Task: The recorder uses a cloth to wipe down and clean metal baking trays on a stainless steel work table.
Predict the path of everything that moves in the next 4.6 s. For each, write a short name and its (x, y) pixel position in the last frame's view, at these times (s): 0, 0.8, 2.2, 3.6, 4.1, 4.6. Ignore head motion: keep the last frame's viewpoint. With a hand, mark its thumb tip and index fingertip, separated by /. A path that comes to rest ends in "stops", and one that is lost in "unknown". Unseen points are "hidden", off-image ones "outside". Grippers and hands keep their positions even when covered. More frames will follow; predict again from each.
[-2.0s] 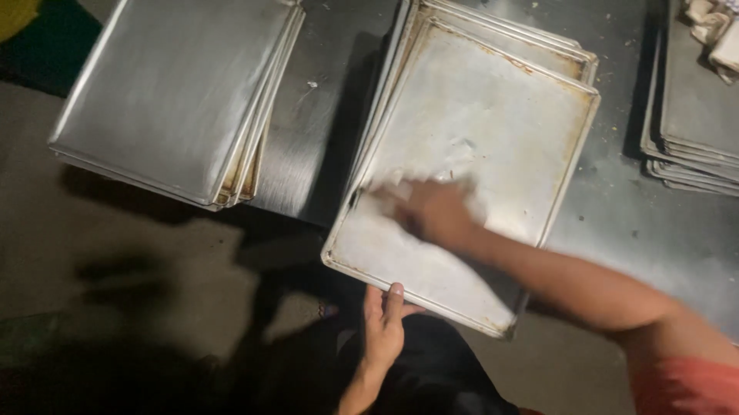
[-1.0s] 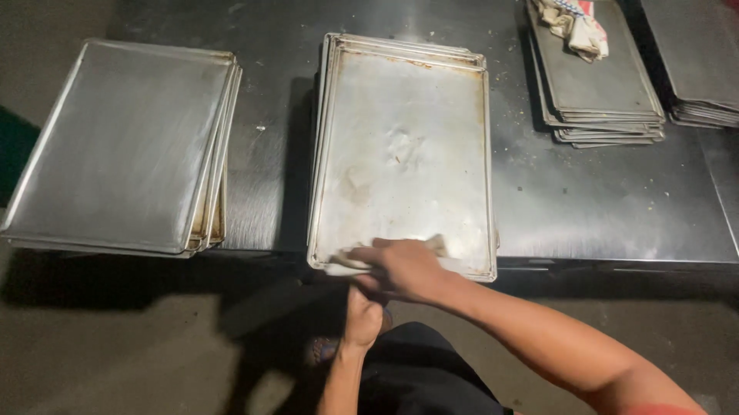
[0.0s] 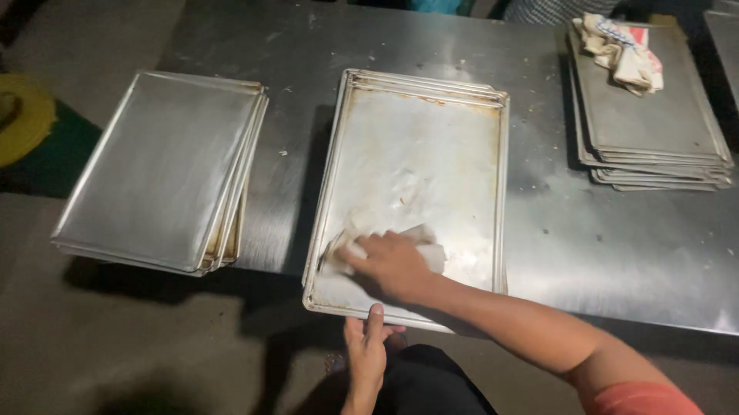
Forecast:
off-white wiping cloth: (379, 248) (372, 237) (407, 249) (514, 232) (483, 267) (428, 240)
dented metal baking tray: (413, 205) (405, 204) (387, 231) (112, 170) (181, 187) (163, 166)
left hand: (375, 306)/(376, 298) (373, 313)/(372, 297) (344, 334)/(349, 309) (138, 310)/(126, 297) (148, 277)/(170, 239) (360, 329)/(362, 327)
right hand: (369, 253)/(352, 228) (343, 252)/(340, 226) (389, 243)/(387, 220) (499, 215)/(507, 189) (477, 258)/(494, 232) (413, 251)/(406, 219)

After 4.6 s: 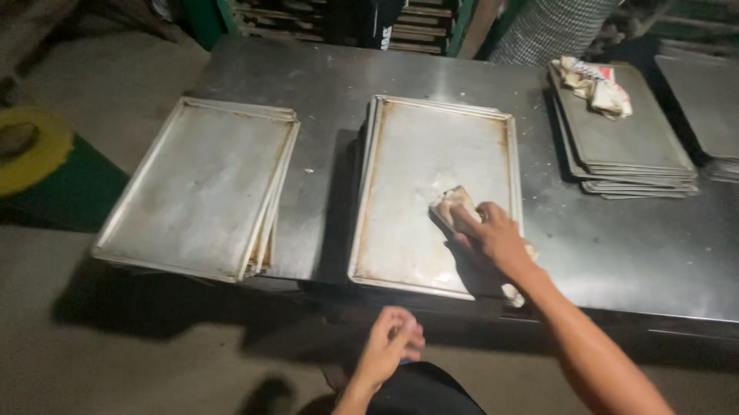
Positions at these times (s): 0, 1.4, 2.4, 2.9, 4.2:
off-white wiping cloth: (471, 228) (409, 236) (521, 305) (535, 123) (584, 249)
metal baking tray with rust-stained edges: (436, 191) (455, 187) (458, 195) (457, 210) (358, 214)
left hand: (409, 319)/(408, 319) (422, 293)/(413, 284) (427, 300)/(412, 281) (419, 322)/(411, 313) (312, 317)/(304, 301)
right hand: (457, 240)/(451, 211) (406, 242)/(381, 227) (520, 324)/(483, 286) (525, 128)/(523, 109) (598, 231)/(600, 219)

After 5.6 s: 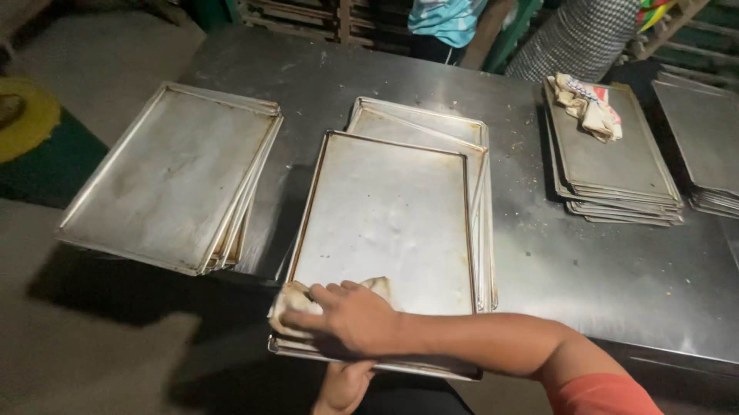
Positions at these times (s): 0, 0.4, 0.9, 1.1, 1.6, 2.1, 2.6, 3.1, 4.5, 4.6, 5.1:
off-white wiping cloth: (323, 305) (348, 167) (486, 239) (480, 267) (479, 260) (388, 261) (426, 185) (423, 174) (389, 278) (441, 301) (476, 250)
metal baking tray with rust-stained edges: (386, 244) (359, 261) (166, 175) (187, 179) (194, 182) (178, 173) stops
smooth metal baking tray: (421, 184) (421, 184) (421, 184) (421, 184) (421, 184) (323, 172) (359, 142) (416, 104) (332, 205) (321, 208) (346, 191)
left hand: (374, 353)/(372, 321) (349, 342)/(340, 319) (176, 286)/(169, 276) (128, 257)/(150, 213) (174, 260)/(194, 235) (342, 298)/(355, 295) (355, 289)/(363, 285) (354, 279)/(360, 278) (344, 295)/(345, 269) (337, 287)/(337, 263) (351, 282)/(338, 264)
right hand: (332, 309)/(293, 296) (337, 187)/(327, 162) (474, 234)/(478, 204) (472, 253)/(479, 226) (471, 253)/(480, 223) (376, 286)/(370, 248) (427, 205)/(413, 171) (413, 192)/(396, 172) (395, 283)/(383, 270) (422, 303)/(422, 289) (455, 233)/(457, 217)

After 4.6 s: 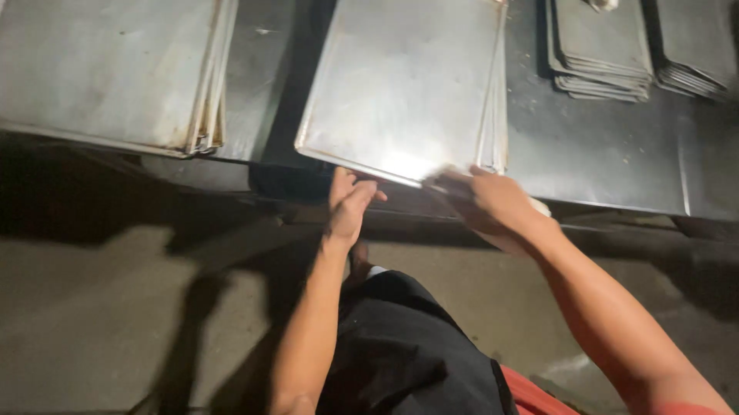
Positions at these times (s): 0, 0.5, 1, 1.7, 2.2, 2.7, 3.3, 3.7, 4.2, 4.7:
off-white wiping cloth: (479, 194) (508, 141) (525, 20) (639, 216) (440, 205) (472, 119) (407, 44) (539, 136) (512, 190) (460, 143)
smooth metal baking tray: (404, 75) (413, 86) (415, 104) (436, 53) (417, 129) (421, 177) (429, 161) (269, 115) (164, 63) (135, 65)
left hand: (373, 184)/(367, 158) (387, 178)/(367, 160) (387, 209)/(380, 198) (447, 152)/(465, 112) (389, 221)/(410, 205) (420, 264)/(407, 234) (412, 240)/(402, 218) (293, 243)/(281, 229) (128, 162)/(167, 116) (370, 231)/(366, 222)
right hand: (459, 197)/(457, 183) (486, 124)/(489, 106) (527, 13)/outside (659, 199)/(672, 183) (423, 215)/(413, 175) (451, 137)/(435, 103) (395, 67)/(386, 30) (530, 158)/(522, 118) (509, 193)/(508, 157) (455, 147)/(444, 113)

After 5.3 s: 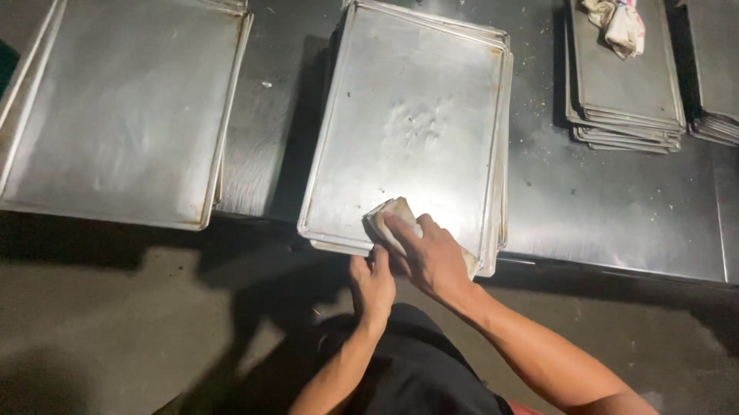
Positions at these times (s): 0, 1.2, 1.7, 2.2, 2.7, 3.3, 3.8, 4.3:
off-white wiping cloth: (410, 234) (378, 212) (378, 22) (352, 218) (497, 262) (498, 67) (436, 20) (434, 200)
metal baking tray with dimpled center: (409, 129) (425, 75) (406, 113) (398, 132) (384, 141) (415, 115) (430, 118) (405, 134)
left hand: (381, 248)/(377, 237) (387, 241)/(382, 233) (385, 241)/(382, 236) (386, 241)/(387, 245) (380, 244)/(372, 236) (388, 248)/(386, 245) (394, 250)/(389, 248) (360, 284)/(355, 282)
right hand: (396, 254)/(389, 212) (383, 226)/(351, 207) (378, 18)/(375, 9) (366, 223)/(371, 220) (477, 274)/(469, 239) (470, 77)/(470, 44) (411, 43)/(396, 18) (448, 211)/(433, 183)

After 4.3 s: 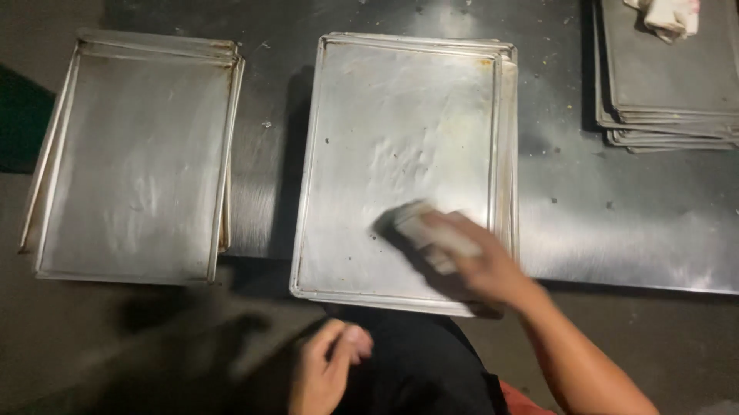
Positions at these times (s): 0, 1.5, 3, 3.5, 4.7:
off-white wiping cloth: (433, 236) (422, 174) (469, 244) (475, 262) (456, 220)
metal baking tray with dimpled center: (400, 167) (393, 213) (151, 181) (141, 162) (130, 122)
pale metal baking tray: hidden (442, 158) (442, 158) (442, 158) (418, 167)
left hand: (360, 324)/(358, 319) (364, 315)/(363, 279) (146, 281)/(164, 239) (122, 259)/(83, 272) (382, 307)/(386, 296)
right hand: (448, 248)/(431, 218) (394, 196)/(371, 174) (457, 228)/(472, 195) (467, 248)/(486, 219) (449, 234)/(451, 196)

